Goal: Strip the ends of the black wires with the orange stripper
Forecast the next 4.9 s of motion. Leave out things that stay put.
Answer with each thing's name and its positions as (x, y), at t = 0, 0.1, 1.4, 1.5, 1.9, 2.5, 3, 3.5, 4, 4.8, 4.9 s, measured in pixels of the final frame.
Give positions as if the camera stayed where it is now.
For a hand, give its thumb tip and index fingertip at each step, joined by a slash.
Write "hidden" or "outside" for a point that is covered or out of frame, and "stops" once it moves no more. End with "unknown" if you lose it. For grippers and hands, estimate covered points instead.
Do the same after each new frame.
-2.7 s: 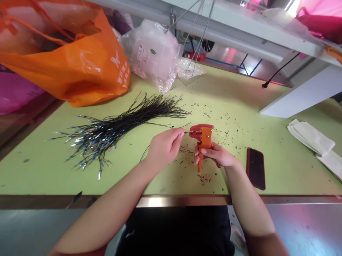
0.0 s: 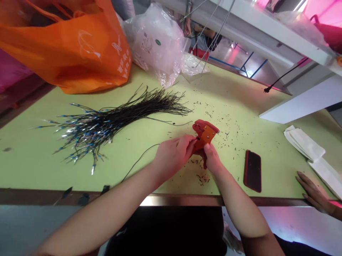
orange wire stripper: (204, 139) (205, 138) (208, 139) (207, 139) (208, 139) (207, 140) (207, 140) (221, 132) (219, 132) (232, 128) (229, 127)
single black wire: (152, 146) (153, 146) (154, 147) (154, 147) (154, 147) (154, 148) (155, 148) (155, 148) (156, 154) (165, 126) (161, 123)
left hand: (193, 141)/(191, 142) (194, 142)/(191, 142) (197, 145)/(198, 146) (197, 146)/(198, 146) (196, 145)/(197, 146) (196, 145)/(197, 146) (196, 146)/(198, 148) (196, 145)/(198, 145) (196, 141)/(196, 139) (160, 126)/(160, 125) (154, 119)/(154, 118)
right hand: (205, 143)/(192, 141) (206, 143)/(192, 142) (210, 143)/(196, 147) (211, 143)/(196, 148) (211, 143)/(195, 149) (209, 143)/(194, 148) (210, 143)/(195, 154) (212, 134)/(207, 138) (208, 134)/(207, 135) (222, 126)/(221, 127) (221, 126)/(220, 127)

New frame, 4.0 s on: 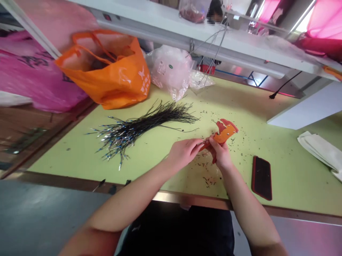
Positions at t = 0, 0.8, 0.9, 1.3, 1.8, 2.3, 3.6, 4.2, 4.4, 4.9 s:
orange wire stripper: (221, 136) (234, 133) (232, 132) (234, 132) (217, 135) (217, 135) (213, 137) (215, 137) (214, 138) (212, 137)
single black wire: (167, 155) (174, 131) (171, 129) (149, 121) hidden hidden hidden hidden hidden hidden
left hand: (201, 144)/(201, 143) (170, 131)/(170, 131) (166, 126)/(166, 126) (147, 120)/(145, 121) (155, 124)/(152, 118) (150, 121)/(150, 121) (193, 138)/(193, 140) (195, 140)/(197, 142) (188, 139)/(189, 142) (147, 110)/(146, 111)
right hand: (211, 138)/(211, 139) (224, 131)/(225, 132) (223, 131)/(223, 133) (225, 129)/(225, 132) (209, 135)/(208, 139) (208, 136)/(206, 140) (206, 139)/(202, 145) (209, 138)/(204, 143) (207, 139)/(203, 144) (206, 140)/(202, 144)

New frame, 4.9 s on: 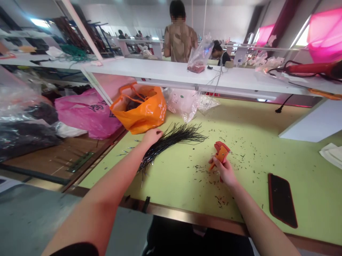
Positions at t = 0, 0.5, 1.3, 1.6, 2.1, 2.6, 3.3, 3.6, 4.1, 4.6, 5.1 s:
orange wire stripper: (220, 154) (221, 154) (220, 154) (222, 154) (221, 153) (218, 154) (214, 155) (214, 155) (231, 152) (224, 153) (225, 155)
single black wire: hidden hidden hidden hidden hidden (185, 126) (165, 100) (154, 83) (167, 122) (182, 165) (170, 172)
left hand: (163, 133)/(162, 134) (178, 142)/(176, 137) (168, 146)/(169, 141) (169, 147)/(170, 137) (184, 132)/(184, 132) (187, 125)/(184, 125) (162, 88)/(162, 91) (134, 66)/(141, 63) (198, 140)/(197, 140) (213, 159)/(212, 160) (203, 156)/(205, 156)
right hand: (214, 157)/(211, 162) (214, 157)/(211, 163) (214, 157)/(210, 162) (215, 156)/(211, 161) (215, 156)/(211, 160) (212, 157)/(209, 161) (207, 160)/(207, 162) (208, 160)/(207, 162) (224, 154)/(218, 158) (215, 158)/(215, 163) (218, 160)/(216, 165)

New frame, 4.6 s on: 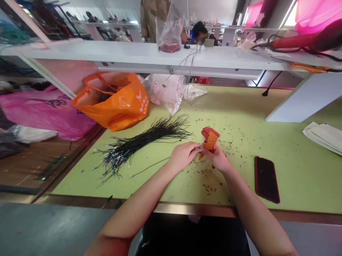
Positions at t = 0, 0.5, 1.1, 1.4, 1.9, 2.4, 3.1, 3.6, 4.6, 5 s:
orange wire stripper: (209, 141) (210, 143) (201, 151) (201, 152) (201, 151) (201, 150) (217, 140) (200, 148) stops
single black wire: (167, 158) (152, 167) (153, 166) (154, 166) (153, 166) (153, 167) (150, 165) (154, 165) (156, 168) (156, 168)
left hand: (199, 149)/(199, 149) (187, 146)/(191, 147) (184, 145)/(187, 148) (184, 146)/(187, 150) (184, 145)/(187, 148) (183, 145)/(187, 147) (179, 142)/(183, 140) (187, 148)/(189, 148) (190, 152)/(191, 154) (190, 153)/(192, 156)
right hand: (200, 148)/(202, 152) (203, 149)/(202, 154) (198, 157)/(197, 166) (197, 157)/(197, 166) (195, 153)/(198, 165) (196, 151)/(199, 164) (214, 139)/(208, 146) (201, 149)/(192, 158) (200, 150)/(195, 156) (204, 149)/(197, 161)

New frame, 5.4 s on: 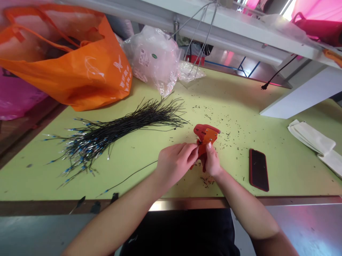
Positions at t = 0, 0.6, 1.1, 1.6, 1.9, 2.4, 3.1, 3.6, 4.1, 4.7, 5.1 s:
orange wire stripper: (206, 141) (205, 142) (212, 134) (219, 133) (224, 131) (232, 129) (227, 130) (227, 130) (227, 130) (225, 131) (223, 130)
single black wire: (151, 163) (151, 163) (153, 163) (157, 161) (158, 159) (132, 117) hidden hidden hidden hidden hidden
left hand: (194, 146)/(195, 151) (193, 147)/(195, 151) (194, 146)/(195, 148) (194, 144)/(194, 144) (193, 142)/(193, 143) (142, 116)/(140, 115) (161, 131)/(164, 129) (160, 133)/(161, 127) (149, 121)/(151, 116) (147, 129)/(152, 126) (147, 126)/(150, 120)
right hand: (209, 142)/(198, 155) (206, 143)/(197, 156) (203, 140)/(200, 142) (207, 135)/(205, 138) (213, 131)/(212, 133) (225, 124)/(224, 129) (219, 127)/(217, 130) (216, 127)/(217, 131) (217, 128)/(217, 131) (215, 129)/(215, 132) (213, 130)/(213, 133)

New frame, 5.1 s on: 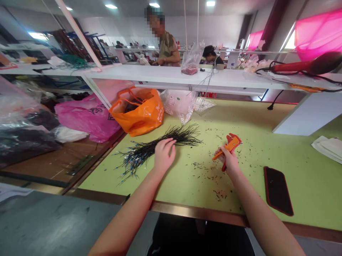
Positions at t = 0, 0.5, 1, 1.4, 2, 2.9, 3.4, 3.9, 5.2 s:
orange wire stripper: (229, 146) (229, 148) (228, 147) (228, 147) (228, 147) (224, 150) (217, 154) (212, 158) (232, 147)
single black wire: hidden hidden hidden (167, 137) (129, 118) (175, 170) (169, 169) (170, 168) (162, 167)
left hand: (171, 145)/(173, 141) (170, 140)/(171, 135) (168, 143)/(170, 143) (167, 139)/(169, 139) (129, 119)/(128, 117) (196, 159)/(198, 159) (194, 147)/(197, 148) (197, 151)/(199, 154) (184, 142)/(187, 142)
right hand: (220, 146)/(222, 150) (220, 146)/(222, 150) (218, 147)/(220, 150) (219, 147)/(220, 150) (219, 147)/(220, 150) (212, 152)/(211, 156) (213, 157)/(210, 164) (208, 162)/(207, 170) (233, 145)/(224, 152)

